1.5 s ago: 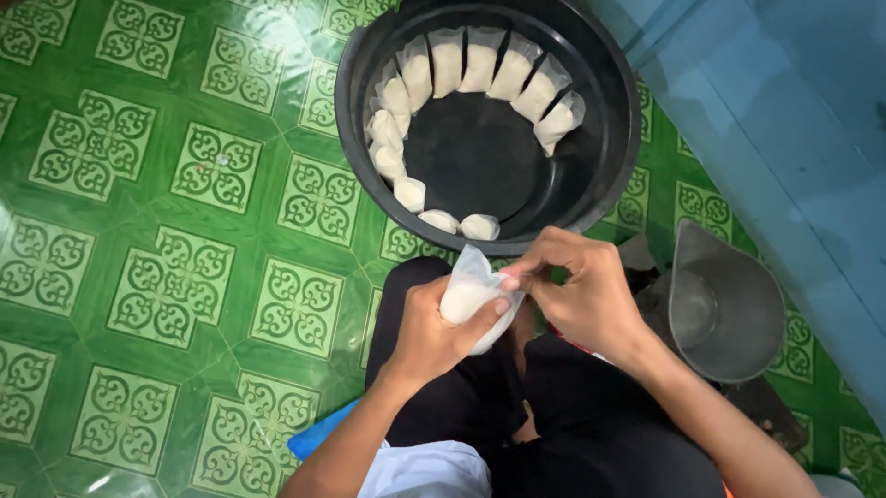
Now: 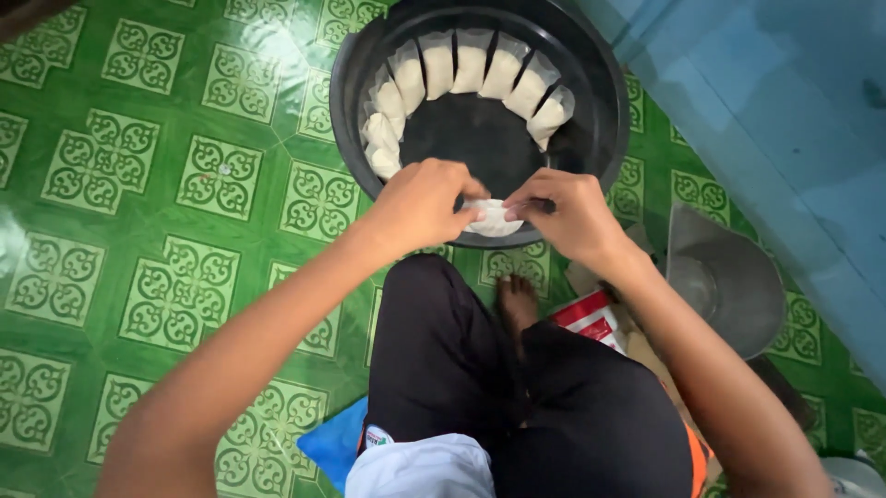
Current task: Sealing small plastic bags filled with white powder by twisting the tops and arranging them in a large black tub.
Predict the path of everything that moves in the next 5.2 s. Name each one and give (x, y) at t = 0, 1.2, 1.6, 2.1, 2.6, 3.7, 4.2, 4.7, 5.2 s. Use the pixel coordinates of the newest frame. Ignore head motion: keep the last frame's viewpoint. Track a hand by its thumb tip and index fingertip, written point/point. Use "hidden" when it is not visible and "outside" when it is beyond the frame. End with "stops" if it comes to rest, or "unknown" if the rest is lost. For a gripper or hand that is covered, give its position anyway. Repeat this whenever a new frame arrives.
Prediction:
small plastic bag of white powder: (491, 219) hidden (501, 232) hidden hidden hidden (479, 248) (476, 262) (473, 278)
left hand: (477, 213)/(480, 197) (473, 237)/(460, 218) (478, 244)/(466, 233) (474, 239)/(478, 236) (467, 247)/(476, 257) (470, 229)/(461, 240) (455, 239)/(457, 247) (468, 263)/(460, 266) (446, 276)/(430, 292)
right hand: (515, 209)/(507, 209) (479, 242)/(489, 224) (500, 242)/(518, 232) (500, 255)/(509, 231) (493, 258)/(518, 225) (514, 214)/(515, 215) (491, 234)/(497, 234) (504, 254)/(500, 256) (504, 284)/(503, 285)

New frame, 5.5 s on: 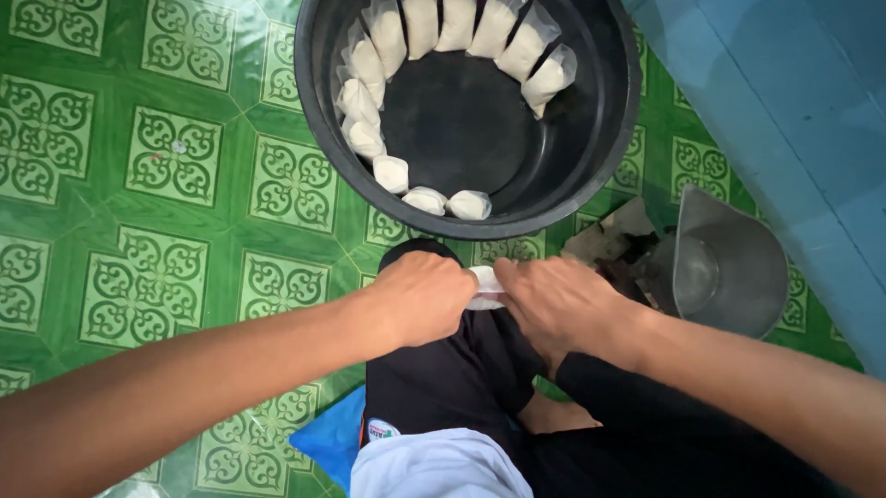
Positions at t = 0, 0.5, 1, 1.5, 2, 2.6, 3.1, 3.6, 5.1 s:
small plastic bag of white powder: (485, 288) (481, 279) (485, 276) (482, 302) (487, 300) (487, 285) (506, 329) (497, 304) (620, 454)
left hand: (454, 295)/(438, 310) (465, 302)/(453, 309) (467, 290)/(443, 280) (467, 302)/(455, 330) (464, 295)/(464, 329) (472, 292)/(455, 306) (484, 317)/(462, 334) (488, 310)/(476, 301) outside/(557, 496)
right hand: (504, 297)/(523, 294) (517, 286)/(522, 288) (496, 294)/(520, 297) (501, 301)/(517, 320) (506, 295)/(494, 307) (517, 291)/(519, 300) (531, 323)/(534, 325) (519, 299)/(521, 316) (533, 367)/(512, 352)

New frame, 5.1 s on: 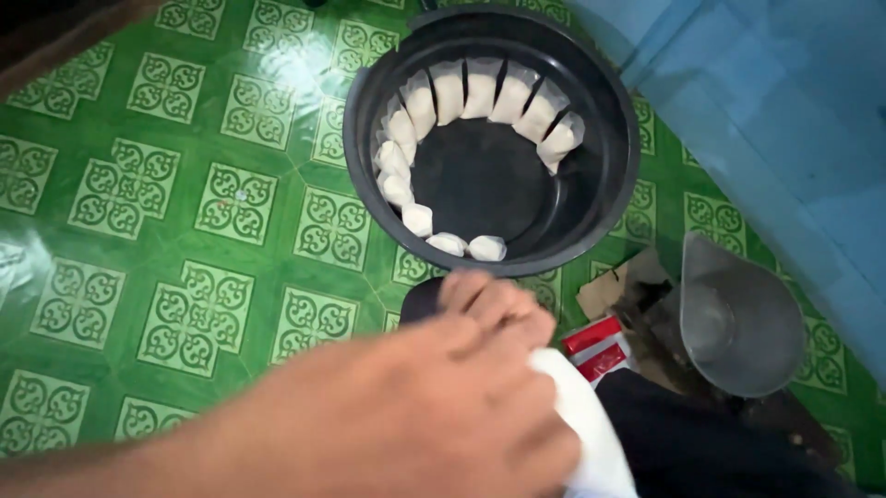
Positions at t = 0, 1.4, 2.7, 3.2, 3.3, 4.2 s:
small plastic bag of white powder: (581, 422) (465, 216) (463, 222) (470, 250) (470, 248) (462, 258)
left hand: outside/(528, 453) (471, 203)/(441, 213) (447, 238)/(435, 242) (457, 242)/(458, 246) (457, 240)/(454, 247) (459, 244)/(469, 238)
right hand: (514, 352)/(501, 346) (487, 210)/(480, 221) (484, 226)/(500, 242) (492, 238)/(498, 256) (494, 232)/(496, 254) (477, 252)/(469, 242)

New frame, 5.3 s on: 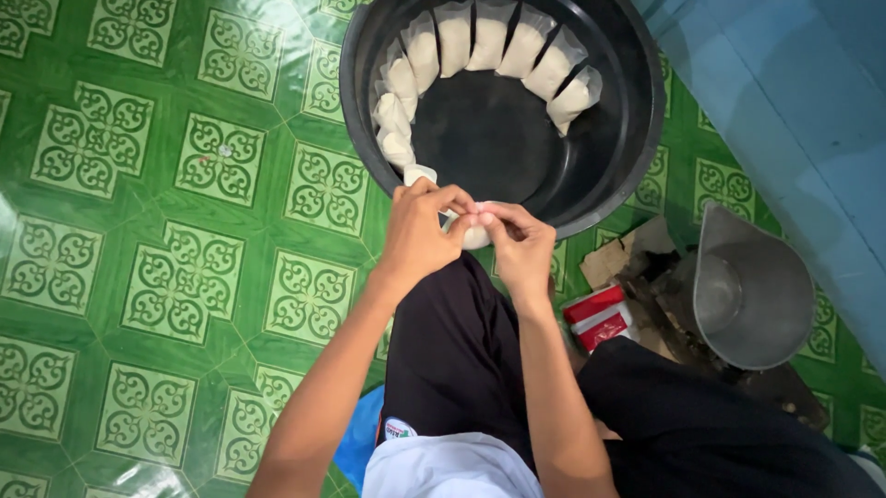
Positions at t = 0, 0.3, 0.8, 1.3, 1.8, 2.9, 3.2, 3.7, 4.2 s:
left hand: (475, 222)/(471, 216) (472, 213)/(469, 205) (471, 219)/(464, 214) (478, 220)/(479, 207) (476, 214)/(480, 212) (465, 230)/(455, 231) (472, 242)/(474, 237) (456, 222)/(456, 240) (455, 216)/(451, 233)
right hand: (482, 215)/(480, 209) (478, 213)/(476, 217) (483, 218)/(482, 222) (469, 224)/(477, 233) (482, 224)/(477, 230) (471, 239)/(483, 239) (485, 239)/(487, 240) (474, 245)/(481, 251) (486, 237)/(493, 246)

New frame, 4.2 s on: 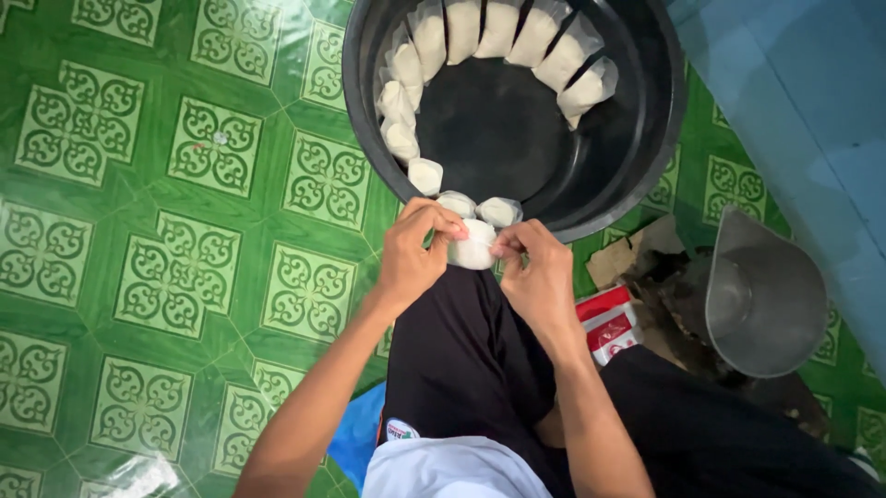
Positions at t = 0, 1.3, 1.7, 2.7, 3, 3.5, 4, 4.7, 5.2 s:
small plastic bag of white powder: (473, 245) (483, 246) (482, 242) (477, 250) (473, 254) (478, 254) (487, 239) (491, 243) (494, 243)
left hand: (462, 219)/(456, 237) (482, 228)/(471, 236) (488, 243)/(478, 237) (477, 241)/(475, 251) (472, 237)/(469, 247) (468, 232)/(463, 239) (477, 228)/(480, 235) (494, 223)/(486, 227) (496, 234)/(488, 221)
right hand: (492, 241)/(500, 251) (499, 241)/(504, 251) (492, 246)/(497, 250) (493, 251)/(495, 253) (493, 252)/(489, 251) (500, 247)/(491, 250) (503, 233)/(502, 237) (500, 221)/(503, 218) (505, 222)/(504, 215)

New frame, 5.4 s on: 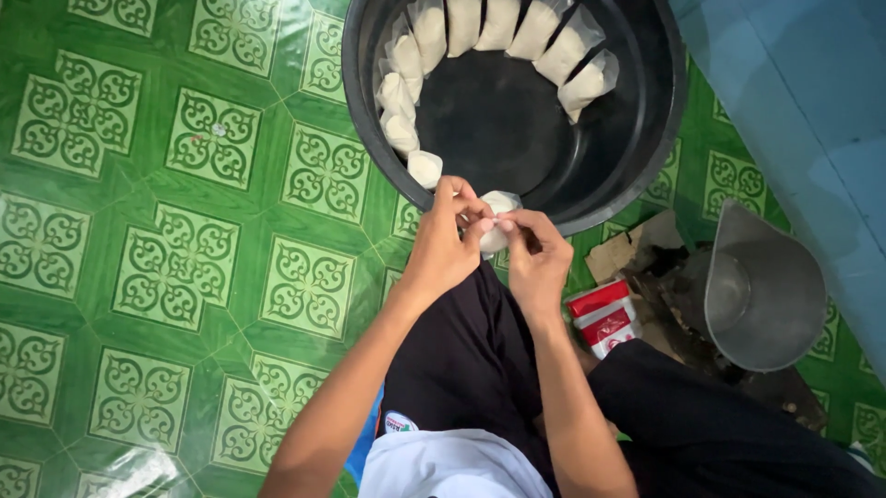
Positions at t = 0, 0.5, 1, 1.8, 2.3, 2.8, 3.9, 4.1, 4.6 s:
small plastic bag of white powder: (493, 235) (492, 236) (489, 235) (483, 237) (490, 229) (496, 223) (490, 230) (492, 226) (500, 216)
left hand: (488, 221)/(472, 202) (494, 225)/(474, 197) (491, 224)/(482, 210) (488, 228)/(481, 225) (474, 211)/(473, 218) (482, 210)/(483, 205) (488, 213)/(476, 223) (503, 281)/(492, 196) (514, 241)/(490, 194)
right hand: (503, 218)/(500, 217) (510, 216)/(501, 219) (493, 226)/(502, 221) (505, 225)/(499, 235) (512, 226)/(513, 233) (525, 225)/(524, 229) (505, 228)/(507, 239) (513, 224)/(517, 231) (537, 224)/(462, 260)

